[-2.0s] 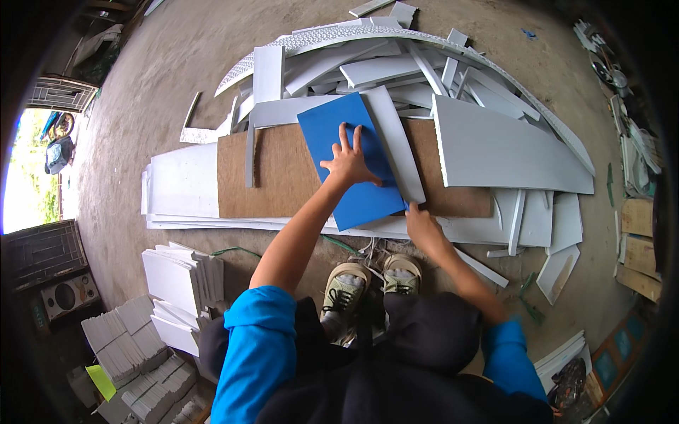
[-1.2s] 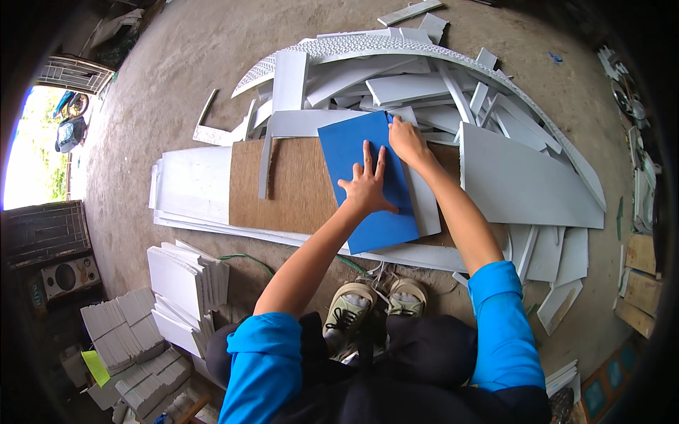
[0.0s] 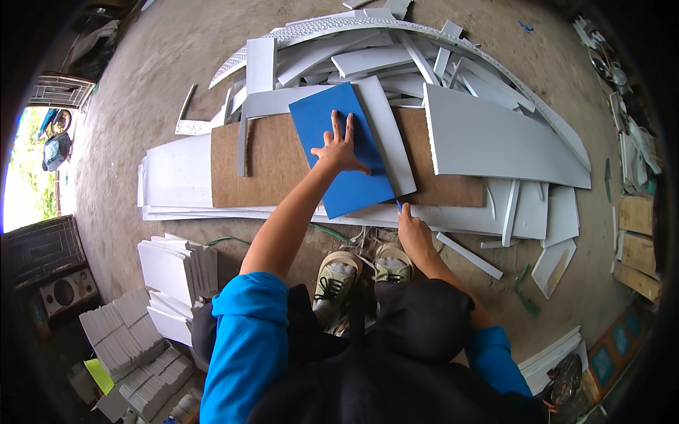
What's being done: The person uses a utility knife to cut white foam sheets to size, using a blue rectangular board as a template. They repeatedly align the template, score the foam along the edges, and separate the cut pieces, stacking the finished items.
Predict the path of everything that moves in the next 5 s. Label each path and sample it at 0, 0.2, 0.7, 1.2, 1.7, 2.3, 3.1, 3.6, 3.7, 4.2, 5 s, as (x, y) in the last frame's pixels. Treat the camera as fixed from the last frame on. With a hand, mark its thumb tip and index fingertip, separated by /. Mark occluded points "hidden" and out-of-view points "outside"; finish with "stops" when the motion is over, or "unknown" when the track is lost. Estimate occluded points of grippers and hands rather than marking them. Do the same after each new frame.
blue rectangular template board: (342, 151) (342, 150) (343, 149) (343, 149) (343, 150) (340, 150) (335, 147) (277, 206) (255, 266) stops
blue utility knife: (400, 208) (402, 210) (367, 90) (379, 118) (399, 203) (403, 137) (410, 114) (467, 114) (471, 121) (493, 152) (435, 123)
white rectangular foam sheet: (383, 136) (383, 136) (383, 136) (383, 136) (383, 136) (382, 126) (358, 148) (372, 160) (371, 171) (387, 185) (344, 214)
left hand: (367, 176)/(350, 115) (367, 175)/(351, 115) (370, 178)/(353, 116) (371, 177)/(354, 116) (367, 175)/(350, 114) (329, 168)/(303, 144) (314, 149)/(312, 143) (262, 116)/(227, 114) (293, 78)/(250, 54) (379, 87)/(364, 57) (369, 90)/(356, 77)
right hand: (400, 216)/(407, 208) (401, 218)/(408, 212) (369, 96)/(374, 97) (366, 103)/(369, 111) (400, 211)/(406, 209) (397, 136)/(406, 136) (387, 109)/(405, 103) (440, 100)/(461, 99) (442, 106)/(464, 105) (484, 137)/(489, 134) (436, 144)/(445, 146)

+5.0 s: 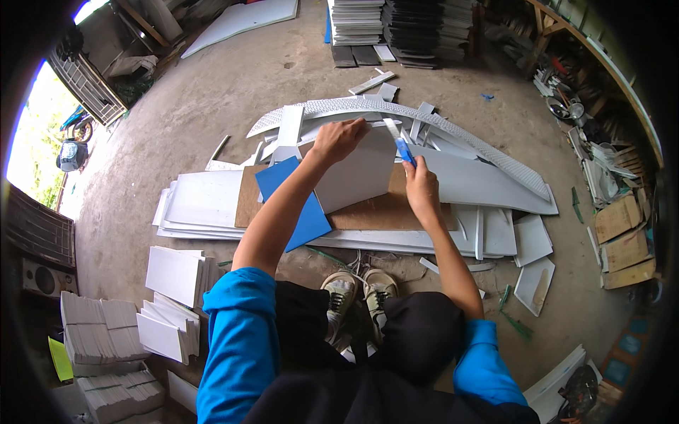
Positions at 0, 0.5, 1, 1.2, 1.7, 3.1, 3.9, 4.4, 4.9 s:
blue utility knife: (404, 151) (388, 152) (388, 154) (386, 154) (381, 139) (383, 152) (390, 172) (386, 174) (385, 184)
left hand: (366, 132)/(360, 127) (372, 133)/(364, 125) (372, 134)/(366, 126) (372, 136)/(366, 127) (371, 140)/(366, 127) (369, 141)/(363, 132) (368, 144)/(364, 134) (379, 135)/(368, 126) (377, 150)/(367, 136)
right hand: (405, 161)/(412, 166) (390, 166)/(398, 163) (391, 172)/(397, 165) (388, 173)/(393, 169) (385, 156)/(390, 152) (381, 158)/(390, 158) (382, 161)/(385, 162) (378, 163)/(385, 163) (376, 167)/(383, 166)

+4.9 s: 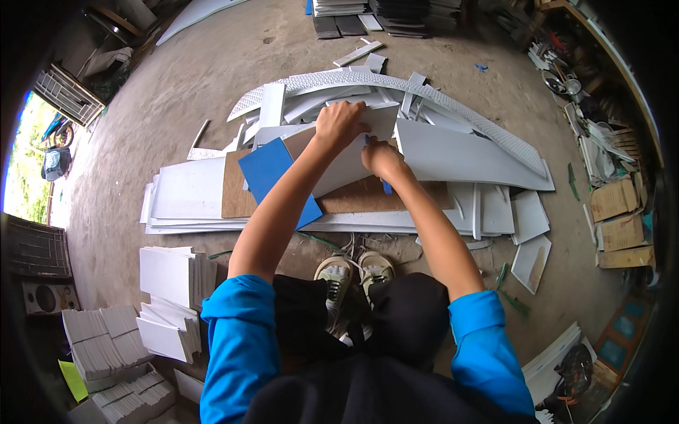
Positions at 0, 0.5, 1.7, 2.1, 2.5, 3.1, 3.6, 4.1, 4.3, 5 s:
blue utility knife: (379, 167) (380, 190) (381, 189) (385, 203) (385, 203) (385, 203) (373, 190) (394, 195) (449, 214) (478, 212)
white rectangular foam sheet: (343, 159) (339, 158) (306, 144) (228, 198) (159, 274) stops
long white foam sheet: (470, 157) (470, 157) (470, 157) (470, 157) (470, 157) (470, 157) (470, 157) (470, 157) (470, 157) (435, 171)
left hand: (369, 130)/(358, 115) (370, 133)/(358, 118) (294, 99)/(282, 84) (180, 229)/(180, 220) (177, 309)/(173, 309) (192, 264)/(184, 263) (313, 197)/(312, 186) (343, 171)/(338, 162) (394, 160)/(382, 155) (310, 171)/(310, 165)
right hand: (368, 148)/(376, 146) (369, 169)/(372, 168) (379, 195)/(385, 187) (324, 182)/(323, 169) (200, 242)/(200, 229) (216, 224)/(209, 218) (385, 203)/(383, 186) (398, 210)/(399, 191) (443, 224)/(448, 208) (468, 212)/(474, 200)

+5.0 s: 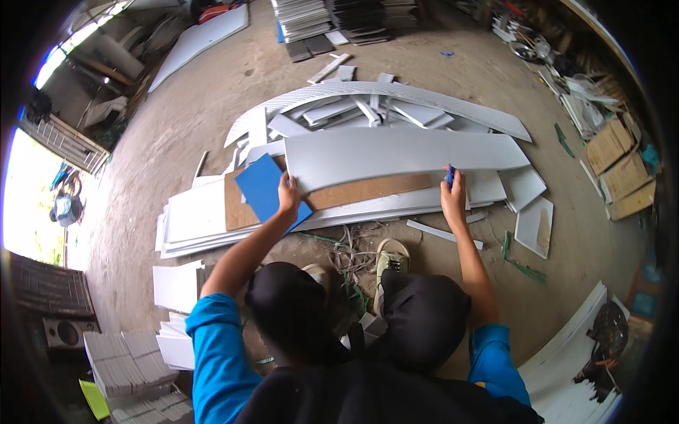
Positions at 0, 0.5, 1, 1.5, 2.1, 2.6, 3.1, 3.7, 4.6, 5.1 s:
blue rectangular template board: (267, 192) (267, 192) (270, 196) (246, 181) (338, 177) (334, 178) (331, 180) (332, 181) (342, 181) (341, 179)
blue utility knife: (450, 176) (397, 169) (393, 167) (407, 168) stops
long white foam sheet: (408, 154) (404, 172) (392, 171) (404, 166) stops
left hand: (293, 175)/(293, 171) (298, 203)/(292, 197) (276, 225)/(257, 226) (222, 206)/(225, 205) (297, 172)/(292, 162) (305, 201)/(297, 187) (307, 202)/(297, 183) (308, 204)/(298, 185) (319, 217)/(314, 187) (377, 180)/(372, 167)
right hand: (444, 181)/(447, 168) (398, 179)/(401, 166) (398, 177)/(403, 161) (409, 152)/(418, 139) (385, 170)/(393, 152) (385, 172)/(394, 154) (385, 174)/(398, 151) (387, 174)/(398, 151) (386, 175)/(393, 155) (391, 177)/(396, 157)

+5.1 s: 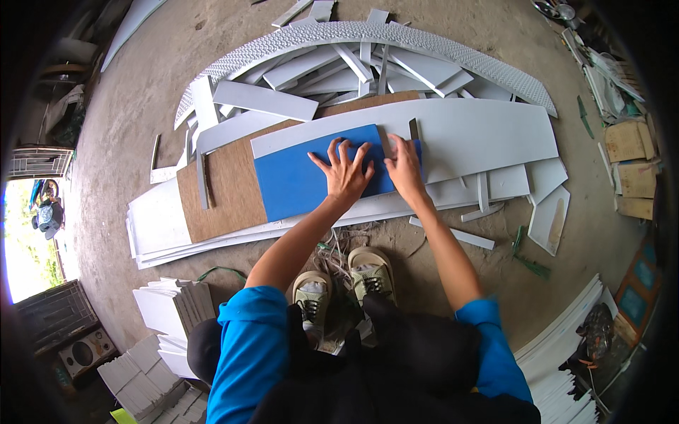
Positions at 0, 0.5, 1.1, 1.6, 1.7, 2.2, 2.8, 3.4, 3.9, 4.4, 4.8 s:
blue rectangular template board: (321, 172) (321, 173) (307, 185) (305, 190) (305, 190) (305, 190) (307, 181) stops
blue utility knife: (417, 144) (424, 152) (403, 164) (390, 178) (391, 183) (393, 191) (378, 151) (364, 142) (382, 204) (371, 143) (363, 138)
left hand: (371, 165)/(364, 148) (374, 146)/(355, 117) (354, 157)/(339, 118) (365, 151)/(366, 146) (371, 150)/(374, 151) (375, 178)/(362, 159) (363, 208)/(360, 164) (365, 206)/(354, 153) stops
right hand: (390, 159)/(398, 134) (420, 161)/(424, 154) (404, 157)/(401, 175) (390, 181)/(385, 171) (389, 188)/(382, 175) (391, 192)/(392, 186) (379, 164)/(388, 154) (368, 154)/(374, 142) (385, 211)/(389, 202) (373, 155)/(380, 146) (367, 150)/(372, 144)

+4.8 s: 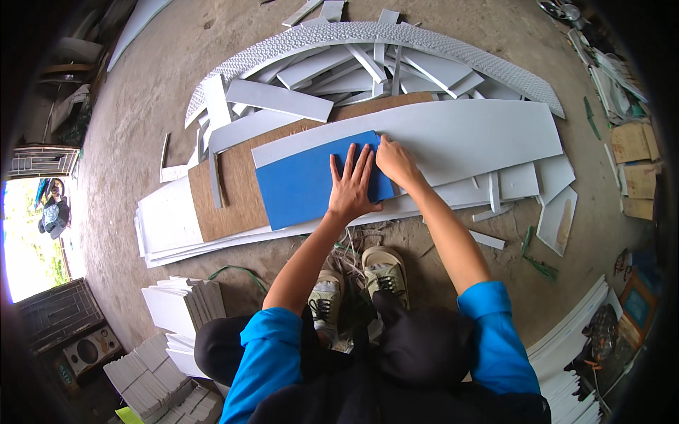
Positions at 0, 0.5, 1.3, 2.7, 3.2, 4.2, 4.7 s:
blue rectangular template board: (324, 179) (324, 180) (324, 172) (320, 156) stops
blue utility knife: (379, 138) (399, 206) (402, 178) (399, 171) (403, 150) (380, 153) (382, 128)
right hand: (382, 150)/(387, 144) (400, 214)/(406, 208) (402, 169)/(396, 170) (399, 162)/(391, 160) (400, 150)/(405, 148) (385, 164)/(389, 157) (382, 136)/(389, 133)

